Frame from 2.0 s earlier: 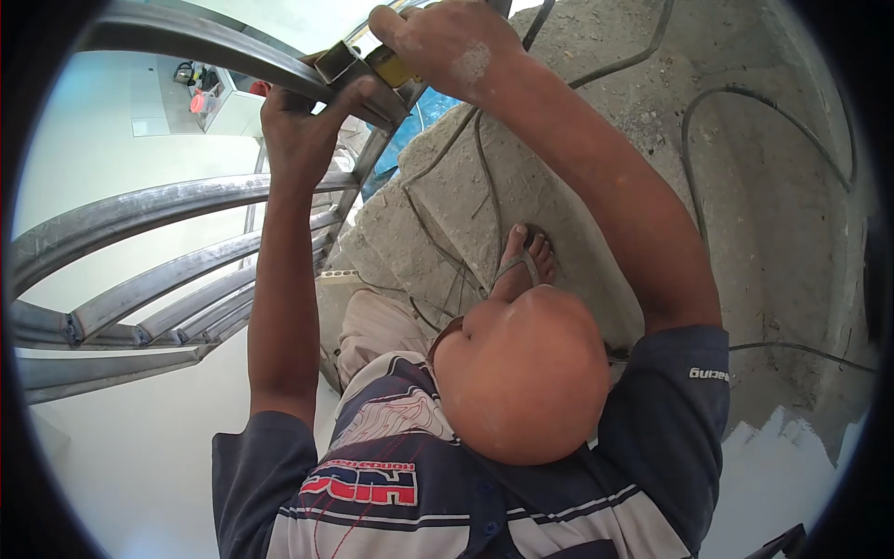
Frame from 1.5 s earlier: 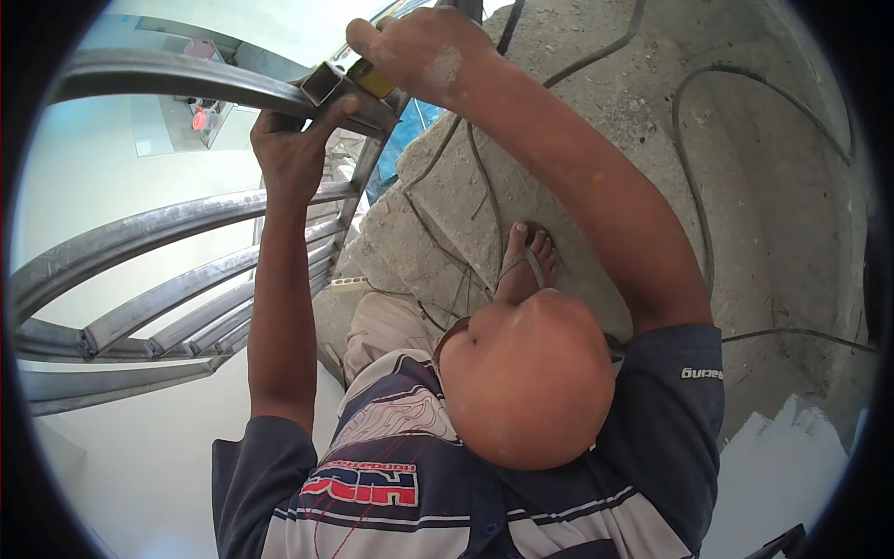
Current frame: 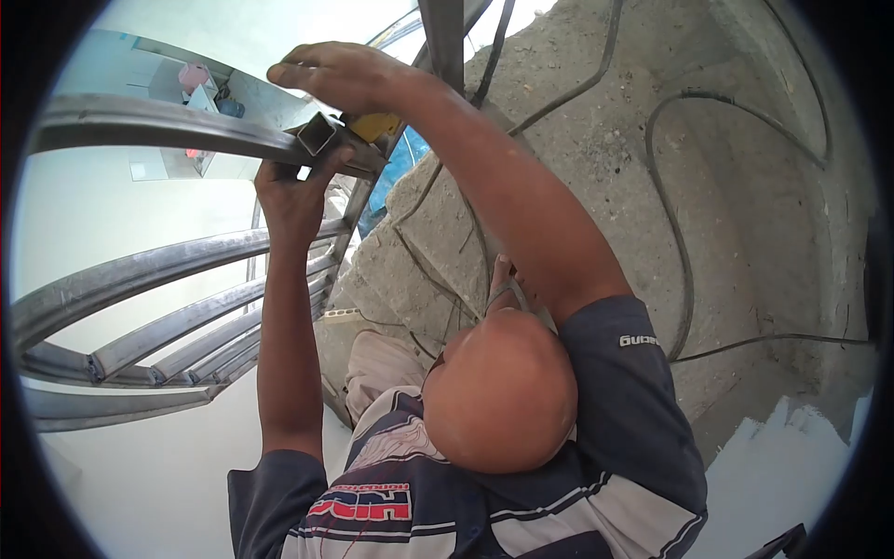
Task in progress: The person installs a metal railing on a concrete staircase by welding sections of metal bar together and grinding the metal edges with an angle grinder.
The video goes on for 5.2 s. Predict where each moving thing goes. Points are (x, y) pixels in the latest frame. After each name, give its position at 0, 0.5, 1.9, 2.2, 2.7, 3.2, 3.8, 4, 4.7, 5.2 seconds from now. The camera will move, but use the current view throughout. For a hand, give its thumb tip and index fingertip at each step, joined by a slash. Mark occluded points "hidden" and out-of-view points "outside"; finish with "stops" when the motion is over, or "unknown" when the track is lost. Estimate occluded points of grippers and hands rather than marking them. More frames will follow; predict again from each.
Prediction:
left hand: (345, 152)/(317, 132) (349, 155)/(322, 138) (349, 159)/(324, 135) (341, 164)/(323, 138) (339, 165)/(323, 144) stops
right hand: (265, 76)/(287, 67) outside (313, 87)/(312, 48) (266, 164)/(243, 109) (273, 166)/(252, 117) (273, 164)/(254, 118) (273, 164)/(255, 118) (276, 161)/(256, 119) (284, 167)/(265, 110) (433, 90)/outside

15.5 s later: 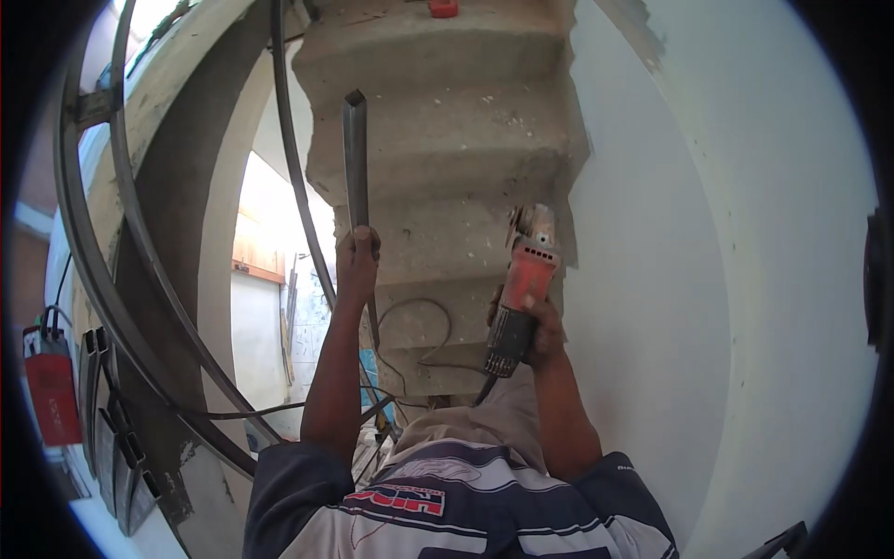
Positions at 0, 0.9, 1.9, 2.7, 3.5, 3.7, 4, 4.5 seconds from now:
long rectangular steel tube: (360, 217) (382, 51) (705, 68) (199, 1) outside outside outside (193, 502)
red and black angle grinder: (524, 286) (485, 172) (572, 123) (626, 93) hidden hidden hidden hidden
left hand: (357, 225)/(374, 247) (414, 163)/(395, 205) (617, 207)/(548, 199) (306, 81)/(317, 142) (310, 551)/(337, 558) (273, 558)/outside outside (235, 481)/(263, 489)
right hand: (533, 298)/(510, 279) (522, 139)/(480, 155) (621, 111)/(569, 131) (653, 58)/(601, 67) unknown

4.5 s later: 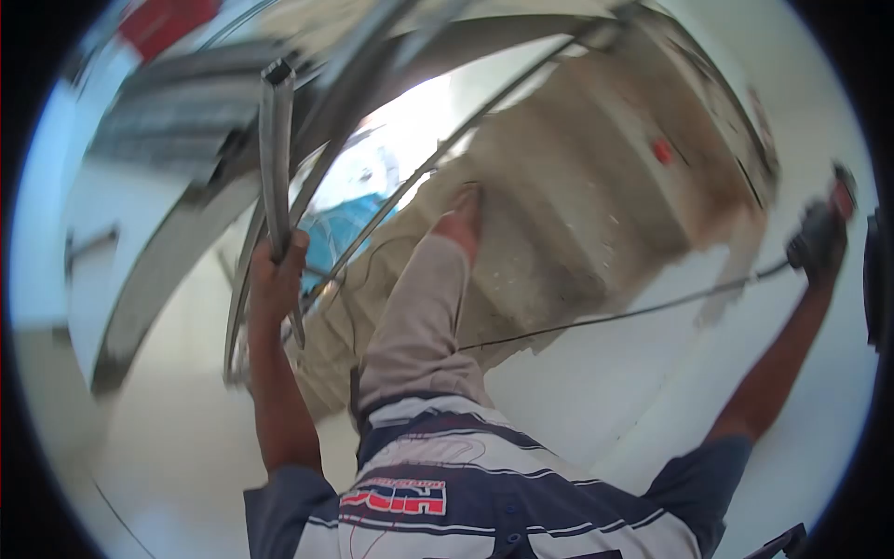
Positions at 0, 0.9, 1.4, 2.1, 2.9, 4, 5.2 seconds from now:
long rectangular steel tube: (278, 217) (575, 160) (571, 170) (570, 174) (561, 177) (569, 175) (547, 183)
red and black angle grinder: (826, 221) (643, 233) (643, 231) (627, 238) (623, 225) (617, 215) (600, 212)
left hand: (302, 232)/(302, 252) (573, 168)/(558, 171) (559, 184)/(545, 184) (558, 198)/(545, 175) (626, 239)/(607, 258) (562, 187)/(557, 169) (601, 199)/(604, 220)
right hand: (831, 201)/(815, 196) (641, 217)/(639, 227) (639, 218)/(637, 226) (622, 225)/(622, 233) (643, 227)/(625, 222) (607, 211)/(616, 215) (591, 214)/(608, 220)

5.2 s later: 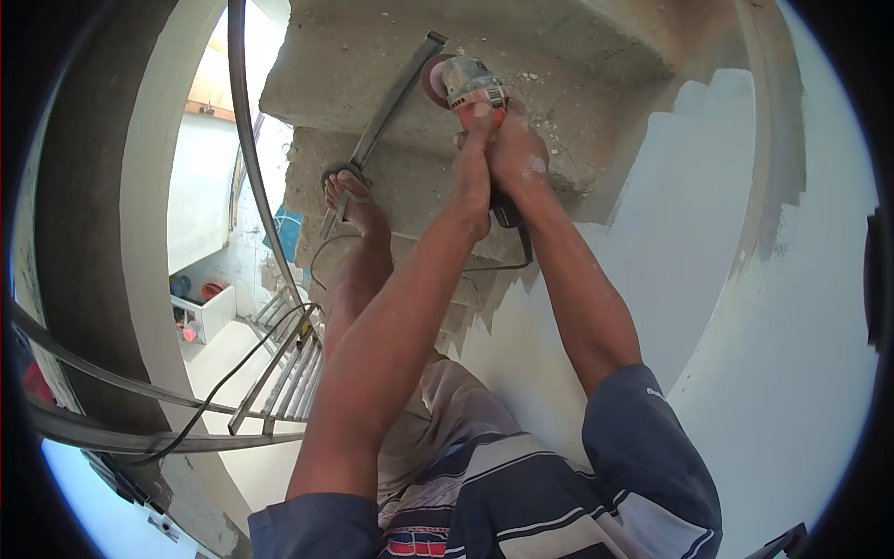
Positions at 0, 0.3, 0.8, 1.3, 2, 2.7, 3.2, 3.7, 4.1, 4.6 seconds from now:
right hand: (465, 135)/(507, 113) (472, 120)/(508, 111) (472, 118)/(509, 105) (473, 118)/(509, 100) (476, 115)/(506, 102) (468, 124)/(502, 103) (471, 120)/(501, 105) stops

